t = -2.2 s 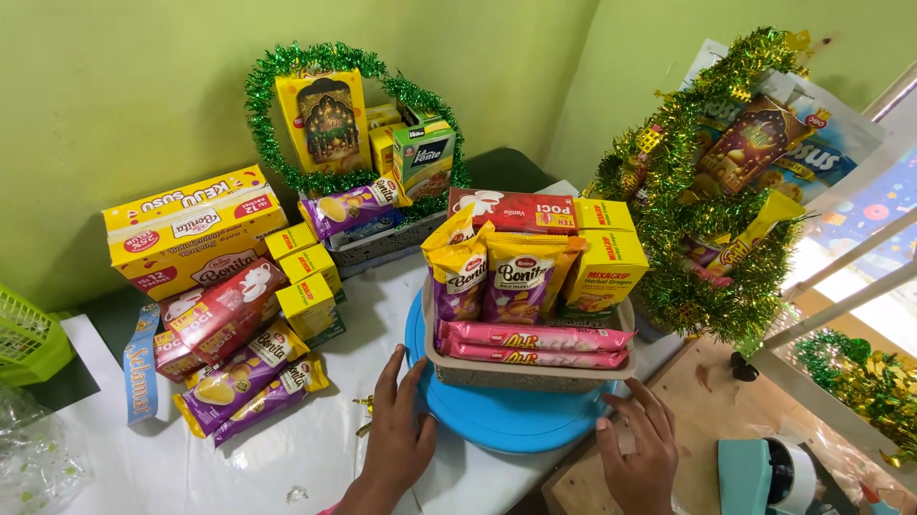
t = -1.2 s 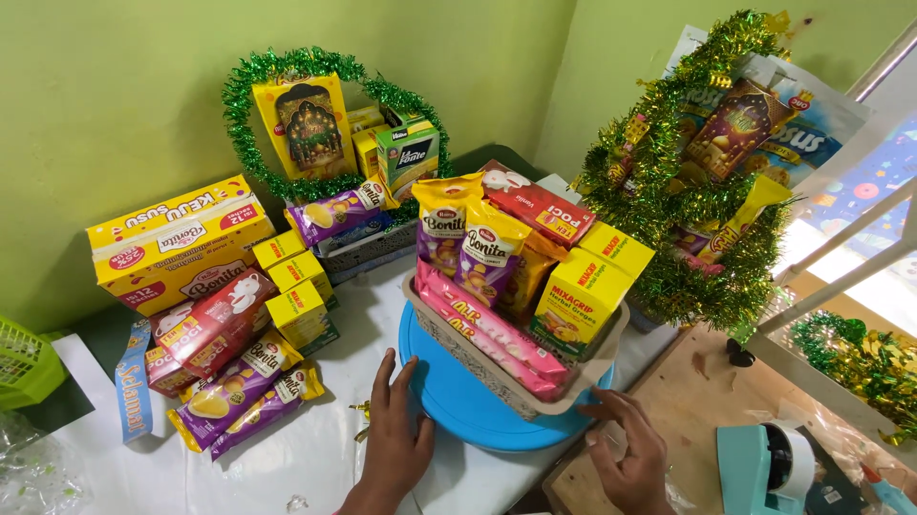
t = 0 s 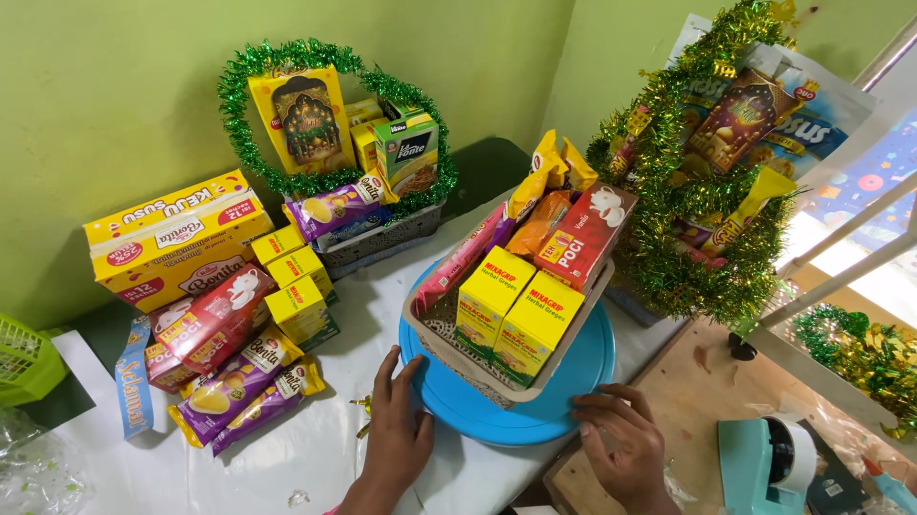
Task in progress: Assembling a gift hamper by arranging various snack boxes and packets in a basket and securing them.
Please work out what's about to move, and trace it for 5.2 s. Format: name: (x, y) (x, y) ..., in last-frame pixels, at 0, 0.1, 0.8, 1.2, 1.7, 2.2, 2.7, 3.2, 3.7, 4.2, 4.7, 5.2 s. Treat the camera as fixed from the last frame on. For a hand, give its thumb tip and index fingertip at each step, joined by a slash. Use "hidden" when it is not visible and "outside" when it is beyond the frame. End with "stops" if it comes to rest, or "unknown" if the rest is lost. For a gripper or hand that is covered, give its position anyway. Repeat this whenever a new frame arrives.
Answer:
beige basket filled with snacks and tea boxes: (516, 283) (516, 283) (520, 294) (522, 288) (524, 289) (532, 291) (531, 295) (528, 296) (530, 292) stops
left hand: (423, 415)/(419, 359) (422, 416)/(419, 357) (416, 414)/(414, 355) (413, 416)/(415, 355) (413, 415)/(415, 355) (416, 415)/(419, 357) (417, 415)/(439, 385) (413, 419)/(428, 366) (416, 418)/(423, 359) (412, 417)/(424, 361) (404, 415)/(424, 376) (412, 412)/(420, 361)
right hand: (585, 421)/(575, 416) (595, 406)/(588, 401) (606, 407)/(595, 401) (608, 399)/(614, 365) (601, 400)/(606, 370) (598, 403)/(606, 375) (590, 405)/(600, 373) (592, 406)/(603, 374) (590, 406)/(607, 362) (589, 406)/(609, 362) (593, 402)/(606, 363) (555, 431)/(564, 376)

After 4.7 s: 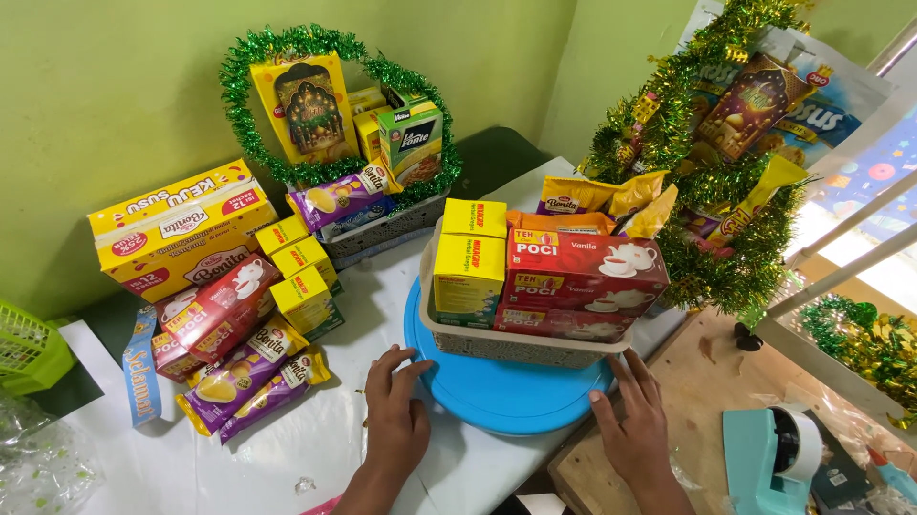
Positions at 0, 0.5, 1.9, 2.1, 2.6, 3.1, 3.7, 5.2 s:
left hand: (408, 405)/(427, 365) (416, 401)/(424, 351) (423, 414)/(429, 350) (424, 409)/(446, 374) (434, 411)/(459, 387) (455, 449)/(494, 434) (445, 439)/(484, 420) (432, 417)/(461, 402)
right hand: (597, 392)/(610, 353) (559, 420)/(568, 366) (575, 407)/(598, 354) (578, 403)/(599, 355) (577, 404)/(594, 354) (582, 400)/(604, 349) (538, 468)/(530, 447) (584, 409)/(580, 400)

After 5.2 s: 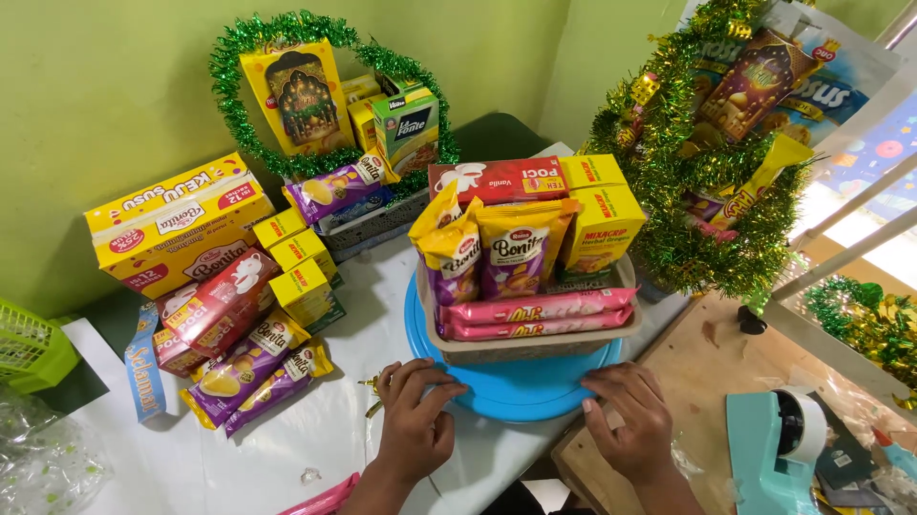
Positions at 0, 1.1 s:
round blue turntable: (513, 332) (480, 345)
beige basket filled with snacks and tea boxes: (527, 266) (497, 273)
left hand: (435, 406)/(463, 391) (231, 380)/(237, 345)
right hand: (587, 396)/(583, 386) (357, 411)/(347, 399)

